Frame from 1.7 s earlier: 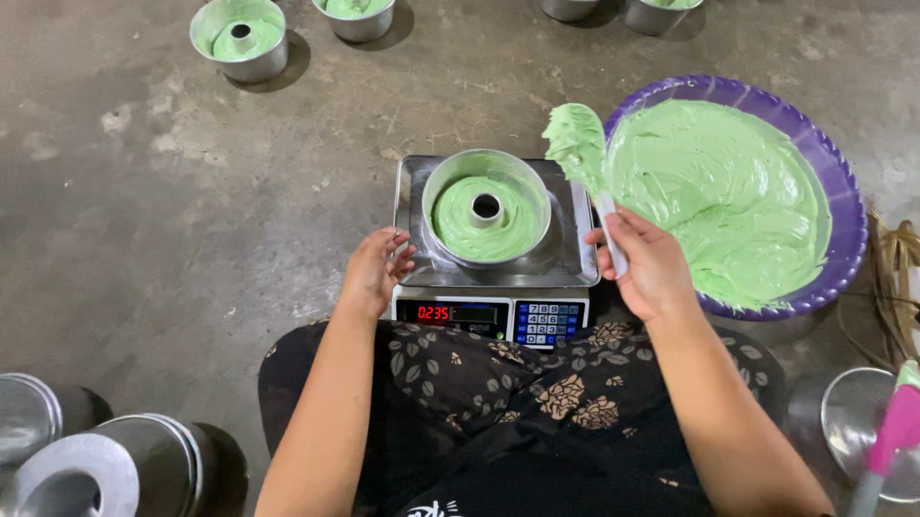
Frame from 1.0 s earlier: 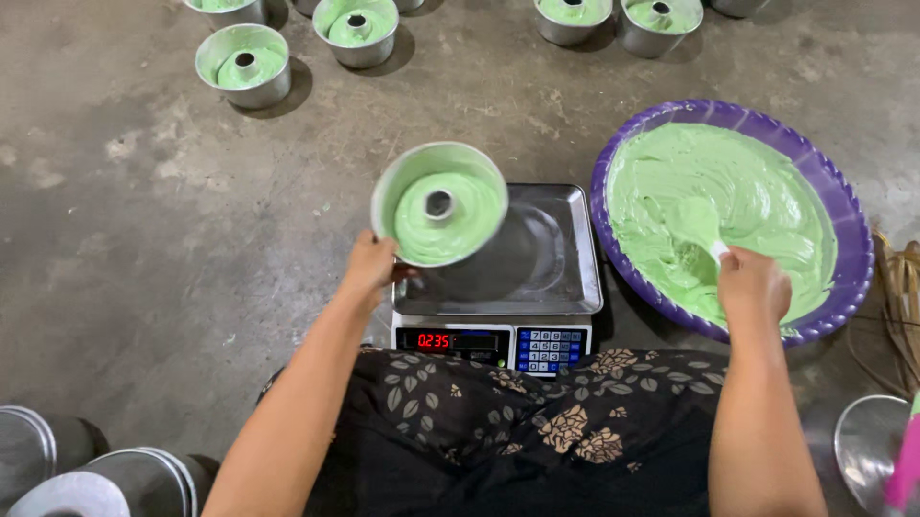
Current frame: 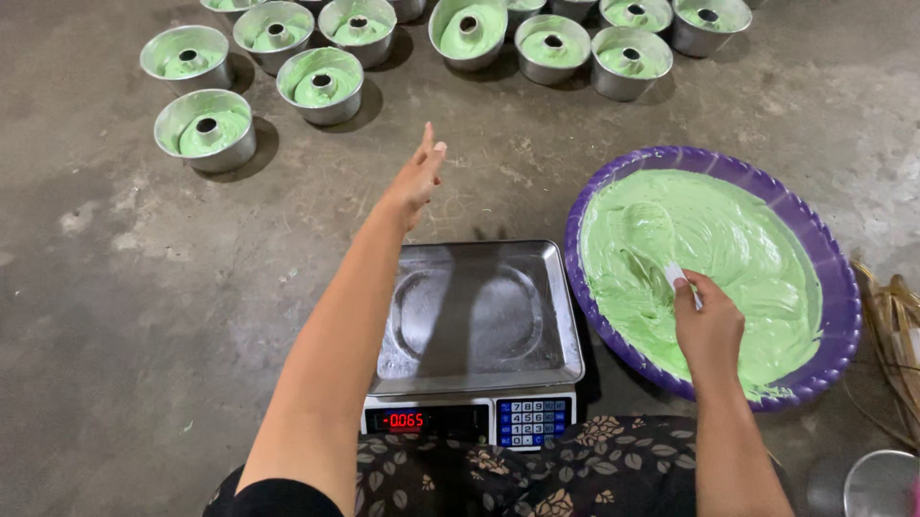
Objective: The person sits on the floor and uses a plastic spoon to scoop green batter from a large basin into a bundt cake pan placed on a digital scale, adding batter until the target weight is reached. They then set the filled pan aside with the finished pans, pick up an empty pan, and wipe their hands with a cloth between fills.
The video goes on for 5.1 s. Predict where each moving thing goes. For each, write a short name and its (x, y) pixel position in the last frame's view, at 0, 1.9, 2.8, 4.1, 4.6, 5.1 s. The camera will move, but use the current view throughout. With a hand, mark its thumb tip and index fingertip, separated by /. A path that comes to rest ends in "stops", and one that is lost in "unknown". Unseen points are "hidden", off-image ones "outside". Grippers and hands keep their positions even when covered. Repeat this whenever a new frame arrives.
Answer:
white plastic spoon: (664, 258) (509, 228) (528, 244) (492, 239) (504, 239) (509, 242)
aluminium bundt pan: hidden hidden (140, 400) (278, 231) stops
aluminium bundt pan: hidden hidden (230, 398) (311, 278) stops
right hand: (680, 282)/(684, 274) (521, 257)/(511, 258) (543, 274)/(531, 274) (508, 271)/(496, 271) (518, 269)/(507, 270) (523, 273)/(512, 272)

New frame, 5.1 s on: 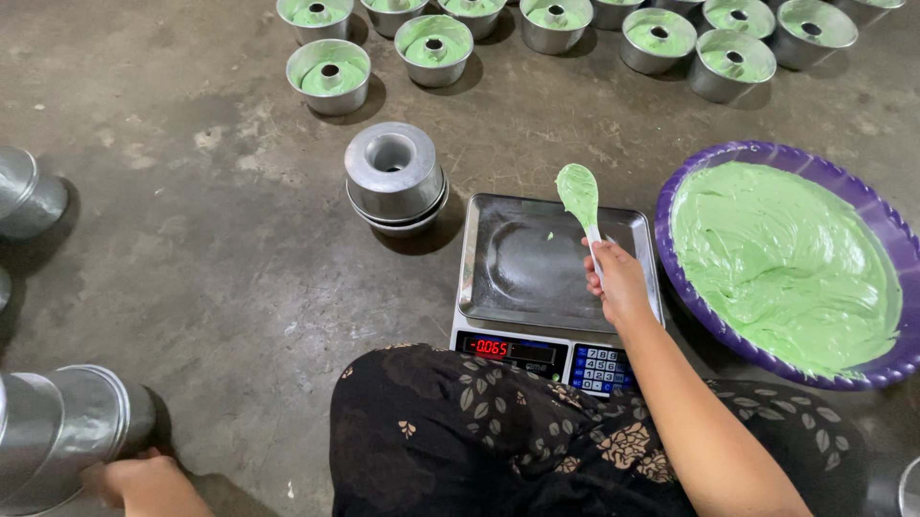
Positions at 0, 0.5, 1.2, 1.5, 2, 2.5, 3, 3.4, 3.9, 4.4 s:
white plastic spoon: (586, 215) (588, 221) (587, 219) (589, 219) (588, 219) (589, 223) (592, 226) (617, 222) (672, 225) (647, 214)
aluminium bundt pan: (391, 167) (391, 167) (391, 167) (391, 167) (391, 167) (391, 167) (391, 167) (391, 167) (386, 168) (395, 126)
tall stack of aluminium bundt pans: (57, 434) (58, 431) (74, 406) (91, 365) (140, 270) (209, 213) (241, 183) stops
left hand: (75, 477)/(96, 465) (73, 468)/(85, 448) (121, 436)/(141, 421) (162, 402)/(175, 388) (233, 343)/(239, 336) (284, 302)/(288, 302) (303, 280)/(305, 283) (386, 298)/(386, 310) (411, 206)/(398, 154) (418, 168)/(384, 111)
right hand: (596, 246)/(584, 245) (597, 251)/(585, 249) (596, 247)/(584, 245) (598, 246)/(586, 246) (597, 247)/(585, 247) (598, 251)/(586, 250) (600, 255)/(589, 253) (624, 255)/(611, 252) (677, 258)/(662, 255) (616, 245)/(610, 261)

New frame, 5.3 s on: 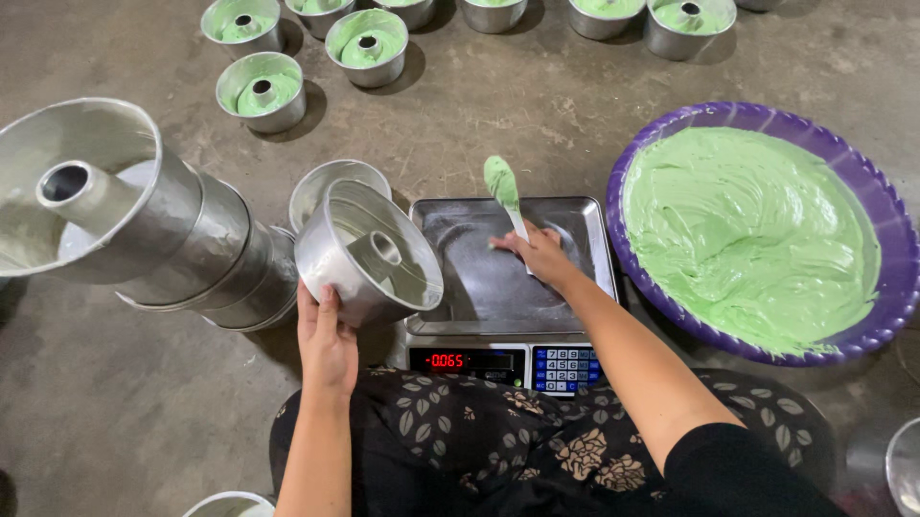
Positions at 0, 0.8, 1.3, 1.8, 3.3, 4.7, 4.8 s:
white plastic spoon: (510, 204) (724, 242) (714, 224) (590, 189) hidden (724, 268) (724, 268)
aluminium bundt pan: (369, 256) (453, 254) (450, 268) (436, 270) (521, 255) stops
left hand: (323, 290)/(316, 262) (387, 265)/(408, 244) (392, 276)/(405, 256) (380, 282)/(393, 259) (429, 283)/(414, 259) (468, 307)/(465, 284) (465, 308)/(462, 286)
right hand: (507, 234)/(502, 232) (692, 274)/(675, 282) (672, 246)/(655, 251) (594, 218)/(611, 212) (692, 244)/(693, 242) (827, 455)/(826, 458) (826, 465)/(831, 461)

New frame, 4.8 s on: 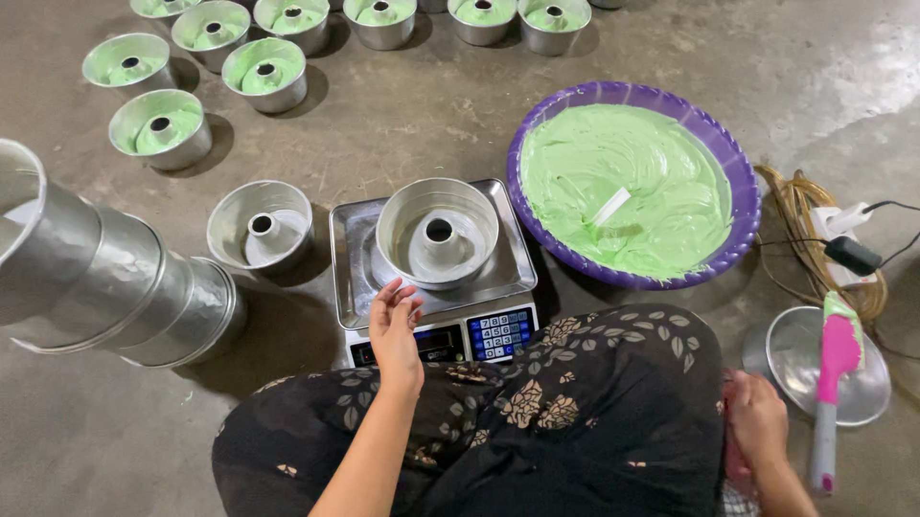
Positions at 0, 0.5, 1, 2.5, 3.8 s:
black and white checked cloth: (740, 498) (685, 423) (603, 310) (438, 314) (493, 292)
left hand: (405, 300)/(399, 281) (408, 267)/(402, 249) (475, 252)/(468, 228) (430, 302)/(428, 290) (507, 327)/(505, 306)
right hand: (740, 373)/(745, 370) (762, 434)/(752, 436) (679, 280)/(653, 282) (481, 335)/(464, 313) (493, 293)/(486, 288)

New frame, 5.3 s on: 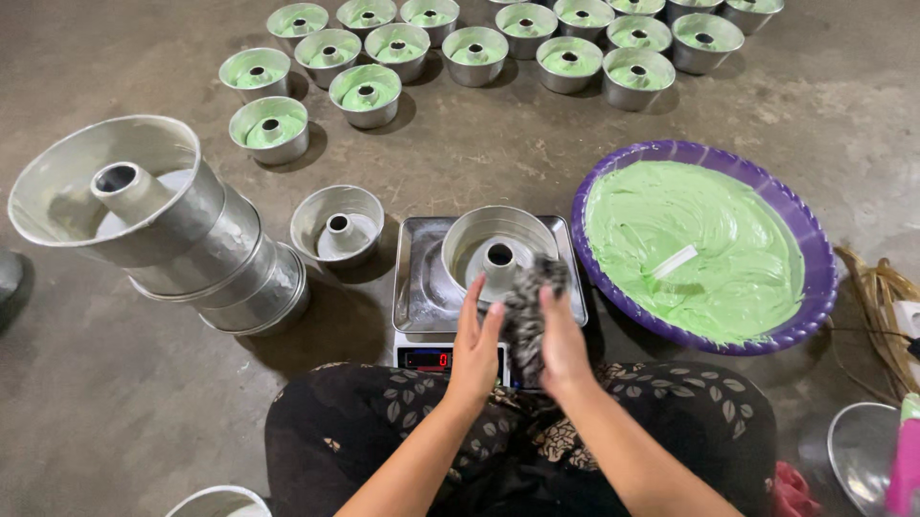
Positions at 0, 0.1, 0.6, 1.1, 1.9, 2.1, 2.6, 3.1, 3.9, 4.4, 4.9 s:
white plastic spoon: (670, 264) (670, 264) (670, 264) (670, 264) (707, 292) (713, 259) (701, 273) (643, 276) (636, 196) (676, 209) (700, 276)
aluminium bundt pan: (499, 254) (499, 254) (499, 254) (495, 261) (472, 270) (503, 274) (496, 275) (506, 271) (603, 282) (567, 278) (517, 275)
black and white checked cloth: (532, 313) (494, 300) (582, 326) outside hidden hidden hidden hidden outside stops
left hand: (500, 310)/(491, 283) (489, 300)/(488, 278) (517, 331)/(535, 323) (451, 279)/(435, 278) (427, 311)/(428, 309) (448, 296)/(455, 299) (439, 295)/(451, 295) (461, 294)/(467, 295) (546, 283)/(543, 274) (519, 292)/(515, 288) (456, 297)/(467, 297)
right hand: (544, 294)/(527, 284) (515, 309)/(498, 294) (614, 277)/(589, 290) (810, 503)/(820, 489) (762, 297)/(748, 301) (749, 276)/(728, 267) (717, 281)/(712, 282) (649, 280)/(644, 288) (707, 213)/(691, 209) (697, 232)/(699, 226) (719, 291)/(703, 281)

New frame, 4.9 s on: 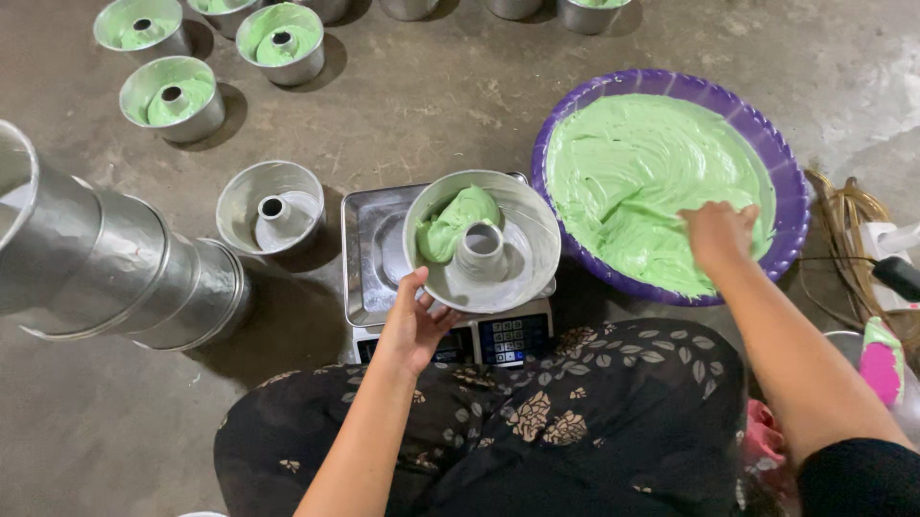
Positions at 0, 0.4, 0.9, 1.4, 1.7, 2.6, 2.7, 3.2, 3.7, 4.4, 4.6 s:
white plastic spoon: (673, 220) (695, 211) (614, 231) (569, 183) (565, 181) (665, 256) (648, 257) (597, 156) (534, 174) (722, 234) (732, 248)
aluminium bundt pan: (482, 243) (464, 236) (466, 237) (528, 233) (532, 235) (485, 246) (480, 245) (509, 240) (495, 229) (462, 235) (462, 235)
left hand: (419, 274)/(433, 268) (422, 278)/(425, 267) (422, 271)/(432, 269) (495, 265)/(495, 270) (492, 279)/(468, 262) (433, 286)/(444, 280) (434, 287)/(437, 277) (467, 276)/(469, 274) (455, 276)/(462, 270) (405, 296)/(396, 286) (355, 284)/(343, 273)
right hand: (691, 229)/(675, 220) (700, 214)/(699, 217) (616, 226)/(612, 236) (605, 185)/(612, 179) (607, 189)/(611, 183) (672, 253)/(680, 253) (653, 257)/(660, 259) (634, 181)/(641, 181) (573, 183)/(580, 179) (759, 270)/(752, 252) (767, 292)/(754, 279)

